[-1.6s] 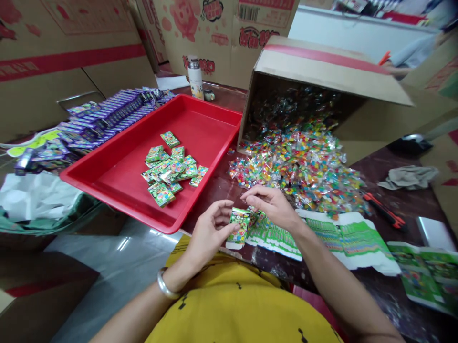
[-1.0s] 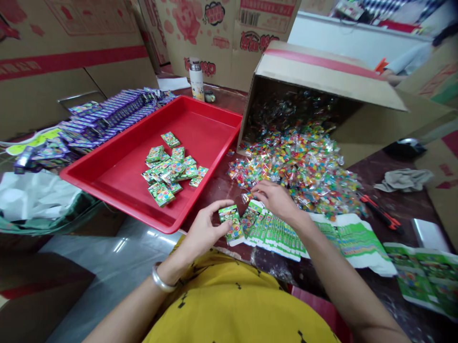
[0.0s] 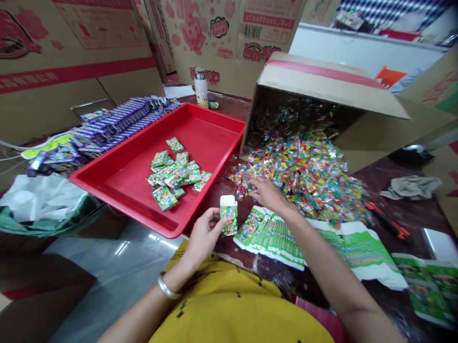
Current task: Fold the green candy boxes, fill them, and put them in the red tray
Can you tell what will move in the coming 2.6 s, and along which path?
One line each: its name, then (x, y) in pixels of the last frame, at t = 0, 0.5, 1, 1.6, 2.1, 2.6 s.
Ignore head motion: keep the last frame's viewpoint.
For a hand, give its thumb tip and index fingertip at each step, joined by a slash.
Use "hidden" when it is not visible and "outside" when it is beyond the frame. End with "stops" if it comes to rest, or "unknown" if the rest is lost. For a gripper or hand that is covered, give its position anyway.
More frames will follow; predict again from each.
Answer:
green candy box: (228, 218) (244, 214) (243, 214) (241, 216) (242, 222) (243, 225)
clear-wrapped colorful candy: (250, 185) (245, 200) (245, 203) hidden hidden hidden
left hand: (229, 218)/(229, 215) (243, 220)/(242, 213) (241, 219)/(240, 207) (238, 217)/(234, 196) (242, 220)/(232, 208) (241, 223)/(241, 205)
right hand: (251, 193)/(246, 186) (247, 196)/(246, 199) (250, 202)/(249, 205) (257, 207)/(252, 198) (247, 211)/(250, 208) (247, 209)/(250, 215)

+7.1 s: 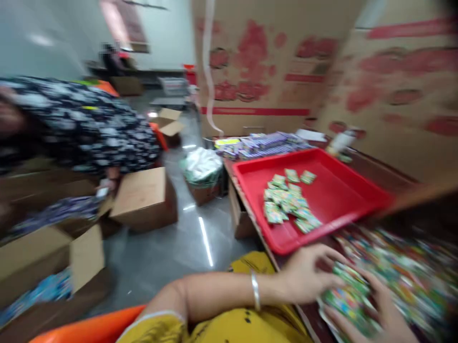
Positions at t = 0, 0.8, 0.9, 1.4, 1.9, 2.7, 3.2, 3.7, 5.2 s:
green candy box: (345, 295) (320, 277) (319, 274) (340, 284) (351, 295) (352, 307) (339, 284) hidden (329, 207)
green candy box: hidden hidden hidden hidden hidden hidden hidden (391, 332) (388, 318)
clear-wrapped colorful candy: hidden (360, 255) (360, 255) (379, 277) hidden hidden hidden hidden hidden
left hand: (357, 295)/(351, 268) (339, 291)/(338, 280) (341, 284)/(338, 275) (361, 295)/(355, 287) (383, 308)/(383, 290) (375, 313)/(380, 284) unknown
right hand: (325, 290)/(335, 263) (354, 267)/(357, 262) (358, 268)/(362, 265) (377, 279)/(376, 277) (387, 300)/(384, 293) (392, 297)/(392, 304) (358, 310)/(380, 287) outside (382, 313)/(383, 303)

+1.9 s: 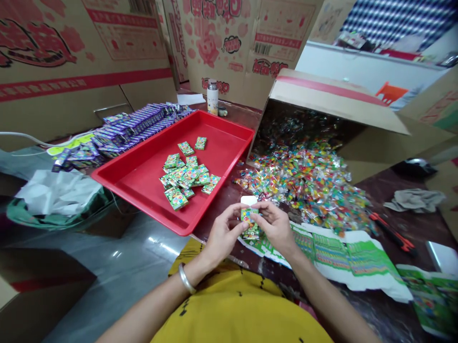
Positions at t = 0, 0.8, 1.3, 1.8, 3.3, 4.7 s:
green candy box: (249, 220) (251, 228) (243, 218) hidden (216, 165) (216, 165)
green candy box: hidden hidden hidden (260, 233) (262, 221) (266, 219)
right hand: (253, 215)/(253, 210) (253, 211)/(257, 214) (243, 236)/(250, 207) (297, 207)/(294, 198) (264, 216)/(264, 209) (268, 227)/(270, 214)

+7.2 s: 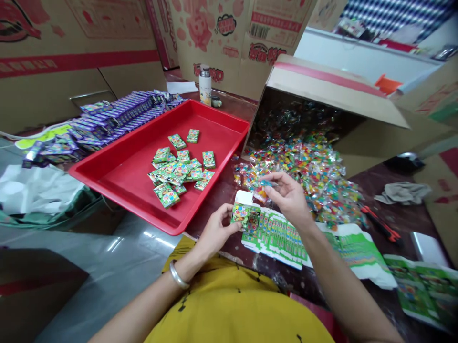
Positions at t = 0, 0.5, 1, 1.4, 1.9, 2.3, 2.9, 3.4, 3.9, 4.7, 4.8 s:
green candy box: (241, 214) (253, 219) (252, 218) (255, 218) (257, 223) (258, 224) (215, 182) (183, 151) stops
clear-wrapped colorful candy: (262, 183) (256, 200) hidden hidden hidden hidden hidden hidden hidden hidden hidden
left hand: (246, 224)/(244, 213) (257, 229)/(255, 216) (256, 227)/(252, 214) (256, 228)/(253, 201) (258, 233)/(250, 212) (256, 233)/(258, 206) (218, 179)/(212, 149) (255, 240)/(251, 207) (265, 234)/(269, 218) (251, 225)/(247, 200) (251, 225)/(250, 204)
right hand: (265, 186)/(265, 180) (263, 200)/(261, 199) (260, 212)/(258, 212) (263, 216)/(261, 206) (261, 214)/(264, 214) (263, 212)/(266, 218) (269, 207)/(265, 205) (261, 202)/(263, 206) (259, 228)/(259, 216) (258, 214)/(265, 199) (257, 216)/(265, 200)

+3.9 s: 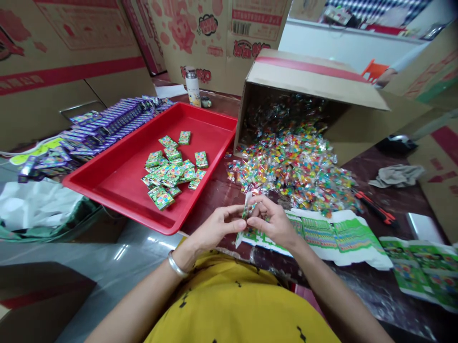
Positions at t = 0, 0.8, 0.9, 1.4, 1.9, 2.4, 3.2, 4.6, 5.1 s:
green candy box: (247, 217) (244, 214) (243, 215) (238, 225) (241, 224) (236, 222) (238, 217) (242, 217) (235, 220)
clear-wrapped colorful candy: hidden hidden hidden hidden hidden (245, 189) (241, 202) hidden hidden
left hand: (252, 225)/(257, 210) (241, 218)/(236, 195) (241, 219)/(239, 198) (238, 221)/(233, 206) (239, 223)/(240, 200) (234, 217)/(225, 212) (240, 223)/(241, 212) (242, 225)/(238, 199) (233, 217)/(234, 201)
right hand: (247, 221)/(247, 209) (247, 207)/(253, 193) (246, 210)/(253, 194) (246, 208)/(248, 205) (244, 203)/(249, 208) (245, 194)/(247, 190) (242, 202)/(237, 201) (243, 204)/(248, 204) (254, 207)/(247, 202)

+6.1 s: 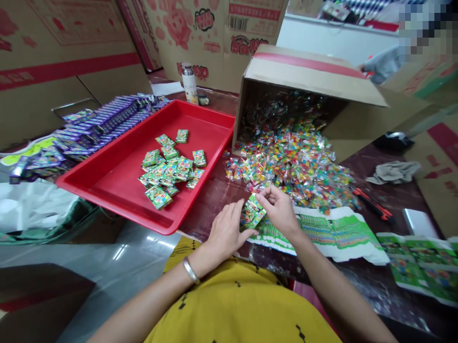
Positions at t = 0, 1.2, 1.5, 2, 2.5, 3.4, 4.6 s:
green candy box: (253, 212) (243, 211) (240, 217) (238, 221) (239, 223) (233, 201) (296, 195)
left hand: (255, 232)/(247, 202) (240, 216)/(233, 191) (241, 220)/(238, 202) (241, 218)/(231, 201) (241, 221)/(240, 203) (236, 211)/(235, 194) unknown
right hand: (257, 196)/(260, 201) (248, 203)/(248, 193) (247, 204)/(244, 203) (243, 203)/(247, 203) (246, 210)/(246, 210) (260, 175)/(263, 178) (295, 196)/(294, 191)

